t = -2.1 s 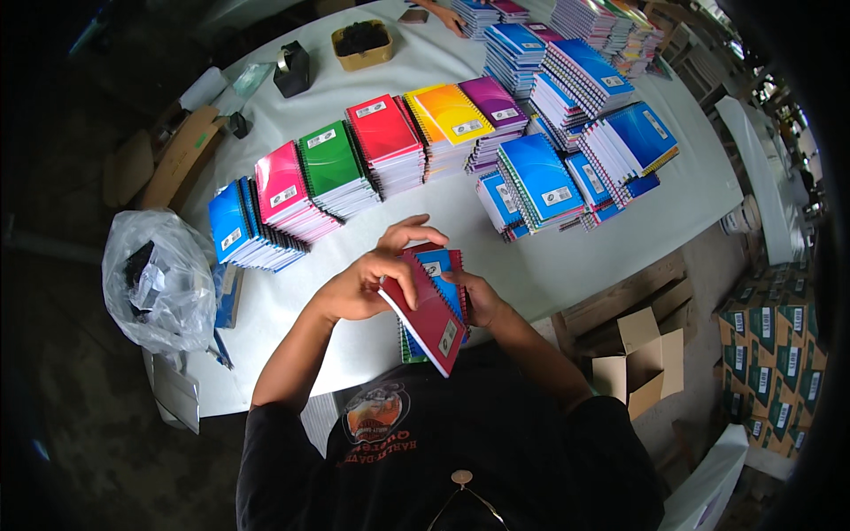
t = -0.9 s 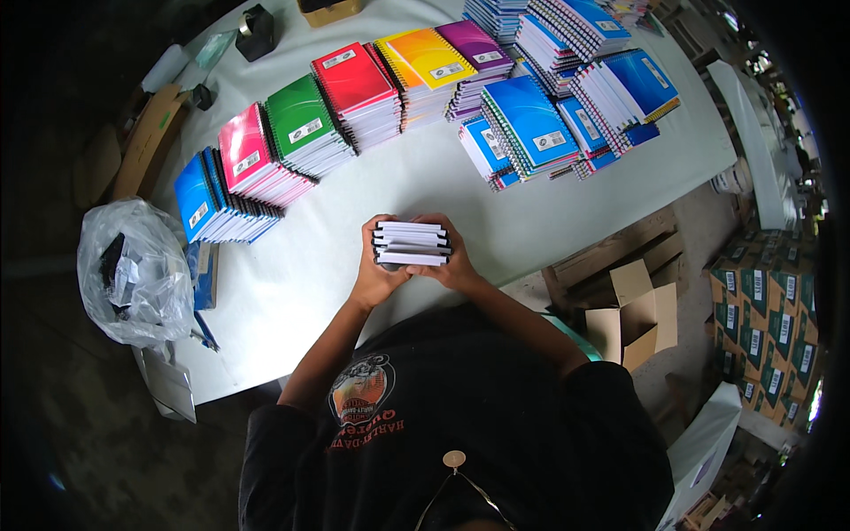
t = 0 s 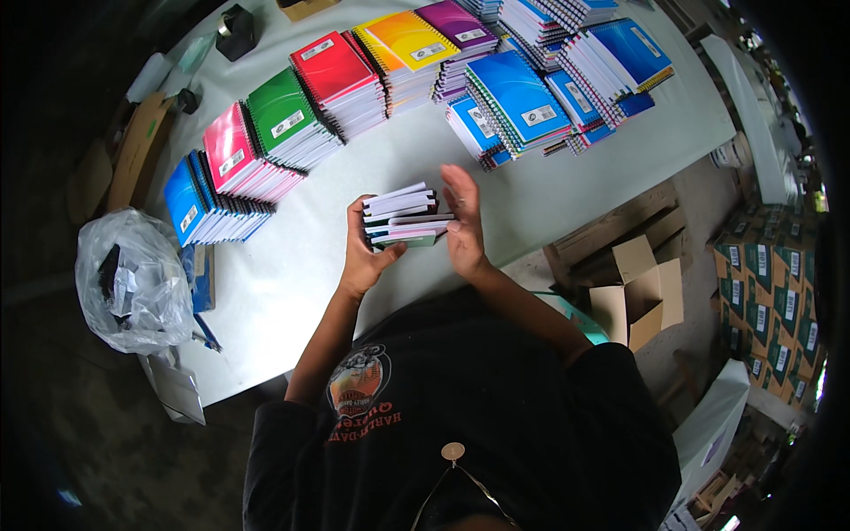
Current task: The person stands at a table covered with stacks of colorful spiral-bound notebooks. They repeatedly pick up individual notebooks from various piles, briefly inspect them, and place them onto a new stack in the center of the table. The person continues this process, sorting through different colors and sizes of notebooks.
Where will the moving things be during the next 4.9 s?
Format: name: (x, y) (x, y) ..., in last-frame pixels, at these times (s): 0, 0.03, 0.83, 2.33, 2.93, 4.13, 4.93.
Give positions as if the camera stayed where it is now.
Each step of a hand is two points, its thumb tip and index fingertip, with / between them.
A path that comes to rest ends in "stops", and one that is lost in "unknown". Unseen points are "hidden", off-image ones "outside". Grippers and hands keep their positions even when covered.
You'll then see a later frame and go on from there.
bundle of assorted spiral notebooks: (402, 216) (404, 219) (403, 217) (435, 208) (440, 226) (382, 216) (395, 226)
red spiral notebook: (332, 68) (332, 68) (332, 68) (332, 68) (298, 69) (331, 59) (331, 59)
blue spiral notebook: (185, 200) (185, 200) (185, 200) (185, 200) (185, 200) (252, 197) (430, 105)
left hand: (405, 247)/(375, 198) (405, 247)/(376, 199) (400, 250)/(379, 205) (327, 89)/(338, 68) (281, 89)/(272, 74) (274, 257)/(262, 230) (402, 253)/(403, 221)
right hand: (452, 214)/(457, 172) (450, 215)/(458, 178) (437, 238)/(438, 225) (447, 193)/(423, 188) (455, 194)/(418, 206) (406, 203)/(388, 191) (414, 243)/(416, 204)

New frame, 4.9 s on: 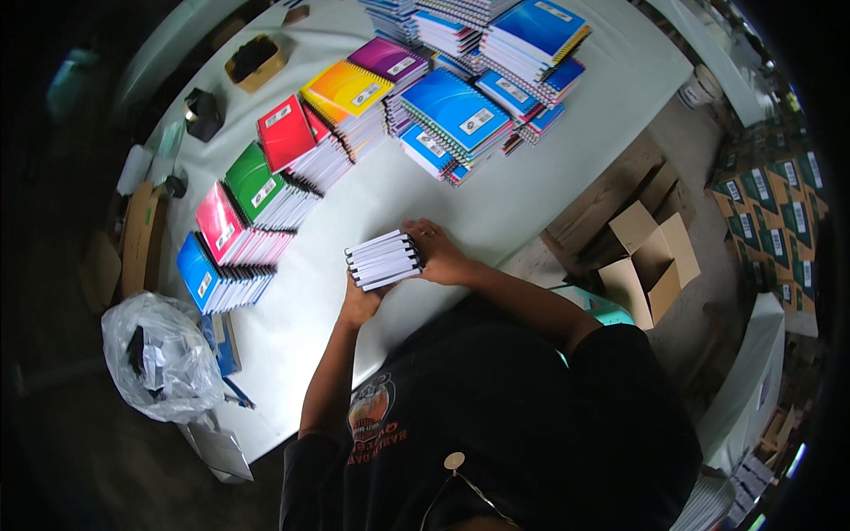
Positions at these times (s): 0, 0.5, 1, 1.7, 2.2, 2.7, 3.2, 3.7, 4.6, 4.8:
bundle of assorted spiral notebooks: (384, 260) (457, 98) stops
bundle of assorted spiral notebooks: hidden hidden hidden (356, 42) (398, 243) (422, 240) (406, 246) (394, 245) (402, 222) (395, 239)
red spiral notebook: (286, 133) (286, 133) (286, 133) (286, 133) (286, 133) (286, 133) (286, 133) (286, 133) (305, 159) (375, 230)
yellow spiral notebook: hidden hidden (363, 72) (363, 72) (363, 72) (348, 75) (339, 82) (406, 228) (401, 226) (409, 252)
blue spiral notebook: (379, 140) (454, 91) hidden hidden hidden hidden hidden hidden hidden hidden
left hand: (397, 284)/(390, 254) (430, 105)/(409, 75) (399, 65)/(375, 50) (350, 49)/(341, 45) (395, 294)/(392, 253) (356, 109)/(351, 87) (340, 103)/(344, 90) (387, 280)/(400, 261) (311, 225)/(300, 179) (377, 280)/(380, 248)
right hand: (406, 272)/(398, 235) (428, 136)/(429, 131) (450, 214)/(441, 200) (416, 230)/(398, 226) (393, 214)/(372, 223) (431, 210)/(407, 221) (413, 216)/(391, 224) (437, 183)/(385, 210) (422, 202)/(406, 192) (418, 202)/(395, 201)

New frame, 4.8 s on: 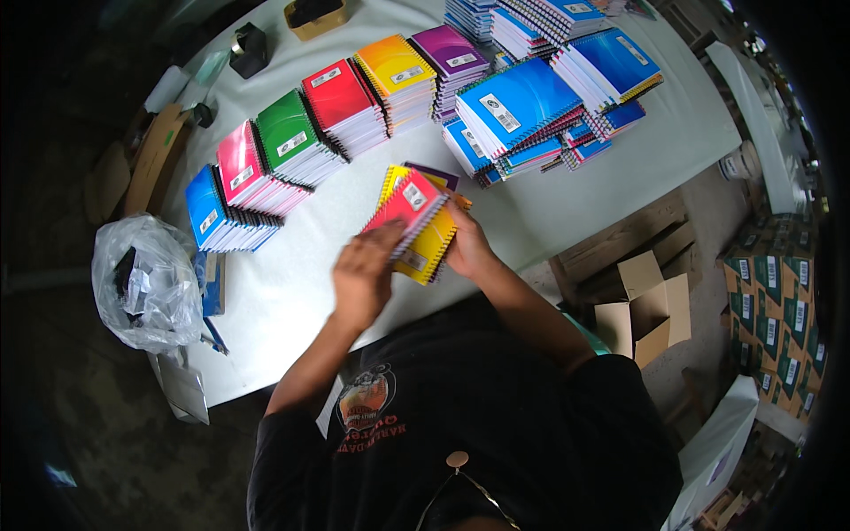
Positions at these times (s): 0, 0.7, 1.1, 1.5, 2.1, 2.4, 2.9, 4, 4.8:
bundle of assorted spiral notebooks: (417, 223) (407, 223) (398, 228) (411, 223) (418, 239) (415, 225) (404, 228) (408, 273) (393, 246)
red spiral notebook: (404, 210) (412, 216) (410, 262) (379, 202) hidden hidden hidden hidden hidden
yellow spiral notebook: (432, 242) (411, 274) hidden hidden hidden hidden hidden hidden hidden
green spiral notebook: (287, 129) (289, 121) (390, 221) (406, 229) (413, 249) (411, 226) hidden hidden hidden
pink spiral notebook: (240, 161) (240, 161) (240, 161) (240, 161) (240, 161) (243, 153) (407, 228) (416, 295) hidden
blue spiral notebook: (205, 204) (205, 204) (205, 204) (205, 204) (205, 204) (205, 204) (203, 196) (392, 259) (396, 250)
left hand: (390, 259)/(402, 229) (299, 157)/(297, 128) (363, 242)/(357, 247) (386, 256)/(336, 236) (333, 229)/(317, 190) (265, 199)/(261, 172) (229, 230)/(205, 208) (371, 252)/(363, 249) (390, 269)/(372, 228)
right hand: (451, 194)/(428, 186) (419, 210)/(405, 197) (436, 209)/(418, 195) (415, 223)/(425, 194) (415, 256)/(418, 229) (418, 225)/(416, 209) (410, 227)/(407, 211) (420, 233)/(398, 230) (390, 273)/(404, 215)

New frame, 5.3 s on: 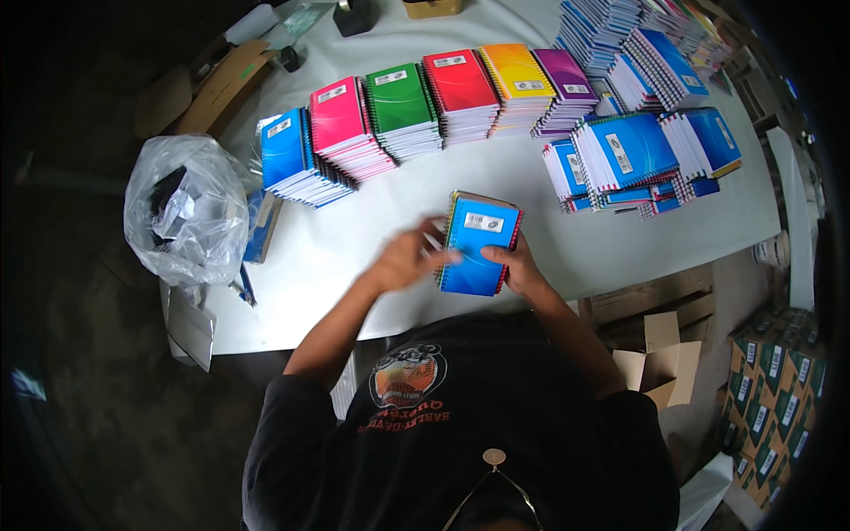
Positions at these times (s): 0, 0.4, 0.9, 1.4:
bundle of assorted spiral notebooks: (479, 244) (466, 255) (449, 249) (606, 154)
blue spiral notebook: (283, 147) (298, 188) (438, 160) (612, 157)
left hand: (441, 249)/(427, 213) (288, 212)/(286, 203) (451, 276)/(436, 232) (596, 218)/(587, 169)
right hand: (480, 249)/(479, 215) (483, 230)/(457, 227) (457, 277)/(466, 225) (613, 298)/(681, 257)

